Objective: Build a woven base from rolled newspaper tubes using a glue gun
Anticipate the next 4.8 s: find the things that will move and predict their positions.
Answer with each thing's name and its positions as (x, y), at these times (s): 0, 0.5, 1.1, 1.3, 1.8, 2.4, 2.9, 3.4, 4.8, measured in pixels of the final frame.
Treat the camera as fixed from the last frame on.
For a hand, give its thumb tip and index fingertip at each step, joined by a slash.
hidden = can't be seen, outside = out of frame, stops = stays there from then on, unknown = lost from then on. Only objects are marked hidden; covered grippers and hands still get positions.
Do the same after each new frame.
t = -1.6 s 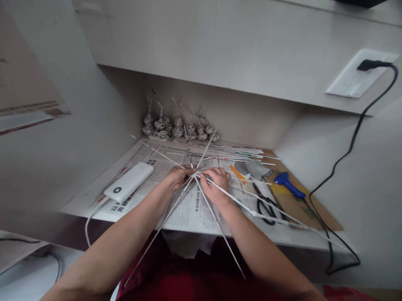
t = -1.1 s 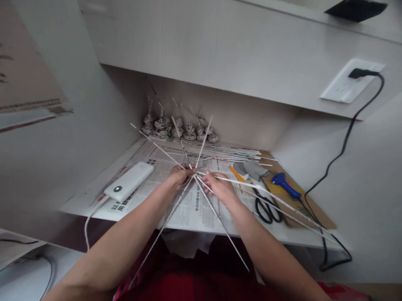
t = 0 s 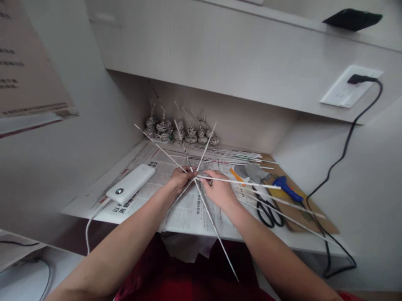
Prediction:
right hand: (202, 179)/(202, 173) (199, 178)/(199, 179) (202, 177)/(199, 179) (204, 175)/(201, 177) (201, 173)/(200, 181) (196, 173)/(196, 174) (195, 172)/(196, 174) (195, 174)/(197, 174) (217, 156)/(214, 155)

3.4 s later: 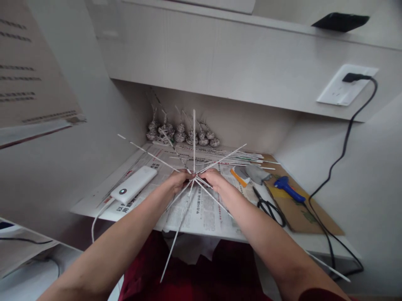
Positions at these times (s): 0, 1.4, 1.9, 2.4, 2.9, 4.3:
right hand: (196, 175)/(197, 174) (217, 157)/(213, 156) (199, 179)/(195, 176) (198, 184)/(193, 180) (209, 175)/(199, 182) (204, 180)/(208, 181)

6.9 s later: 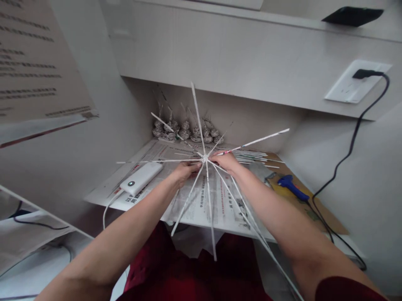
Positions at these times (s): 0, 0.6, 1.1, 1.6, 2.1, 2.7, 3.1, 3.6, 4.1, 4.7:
star-shaped woven newspaper tube base: (205, 160) (204, 170) (202, 175) (200, 177) (198, 179) (196, 179) (194, 177) (197, 175) (200, 178) (198, 179)
left hand: (203, 164)/(201, 161) (203, 167)/(203, 170) (205, 172)/(199, 175) (203, 176)/(201, 174) (201, 178)/(199, 176) (199, 180)/(198, 177) (197, 176)/(195, 175) (203, 172)/(198, 171) stops
right hand: (208, 159)/(209, 158) (207, 170)/(208, 168) (205, 176)/(206, 174) (234, 172)/(236, 171) (250, 148)/(249, 148) (262, 142)/(253, 137) (266, 152)/(259, 150) (220, 174)/(218, 167) (212, 180)/(204, 176) (209, 186)/(200, 182)

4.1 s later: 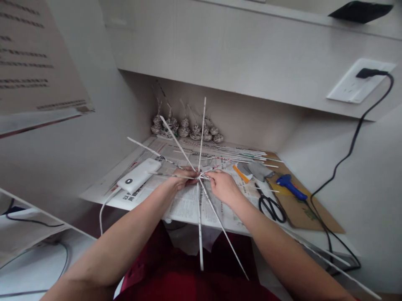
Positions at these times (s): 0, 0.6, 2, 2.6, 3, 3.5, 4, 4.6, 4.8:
star-shaped woven newspaper tube base: (199, 176) (197, 178) (197, 175) (196, 174) (196, 173) (200, 173) (204, 166) stops
left hand: (202, 173)/(199, 171) (202, 172)/(197, 171) (200, 173)/(197, 168) (199, 172)/(196, 168) (199, 170)/(195, 166) (201, 171)/(197, 167) (199, 172)/(200, 161) (201, 178)/(205, 169) (195, 166)/(200, 166)
right hand: (212, 178)/(204, 174) (208, 184)/(200, 180) (209, 183)/(204, 179) (211, 192)/(210, 195) (206, 192)/(208, 182) (202, 173)/(203, 174) (206, 164)/(210, 167) (208, 168)/(211, 168) (208, 167)/(210, 167)

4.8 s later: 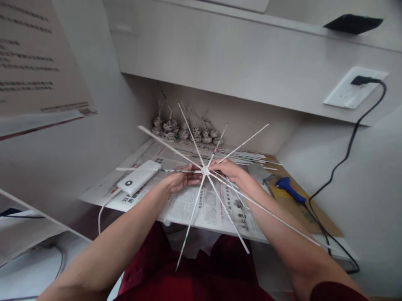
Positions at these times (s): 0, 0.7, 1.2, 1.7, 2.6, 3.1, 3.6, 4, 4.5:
star-shaped woven newspaper tube base: (205, 171) (201, 167) (198, 170) (197, 171) (200, 172) stops
left hand: (195, 168)/(201, 168) (196, 168)/(200, 166) (198, 166)/(195, 170) (198, 167)/(195, 169) (202, 172)/(200, 172) stops
right hand: (208, 169)/(210, 169) (203, 165)/(202, 165) (200, 170)/(202, 170) (199, 172)/(201, 170) (243, 159)/(245, 159) (271, 139)/(270, 140) (274, 197)/(272, 193) (238, 201)/(235, 181) (206, 184)/(203, 173)

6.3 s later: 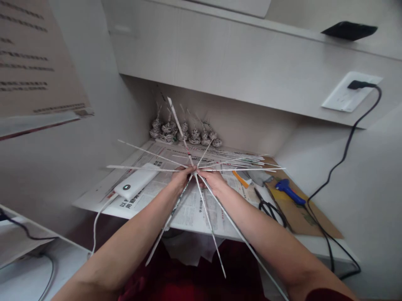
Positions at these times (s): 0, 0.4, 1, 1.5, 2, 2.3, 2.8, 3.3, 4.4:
star-shaped woven newspaper tube base: (195, 171) (194, 171) (204, 172) (204, 170) (200, 175) stops
left hand: (198, 167)/(195, 168) (193, 164)/(193, 167) (199, 173)/(201, 166) (194, 164)/(201, 165) (201, 170)/(202, 169) (201, 172)/(201, 170) (202, 173)/(201, 172) stops
right hand: (195, 168)/(196, 170) (194, 167)/(196, 170) (203, 168)/(206, 171) (202, 168)/(205, 168) (199, 173)/(201, 172) (200, 172)/(202, 173) (201, 173)/(205, 177) (202, 170)/(206, 174) (204, 168)/(206, 173)

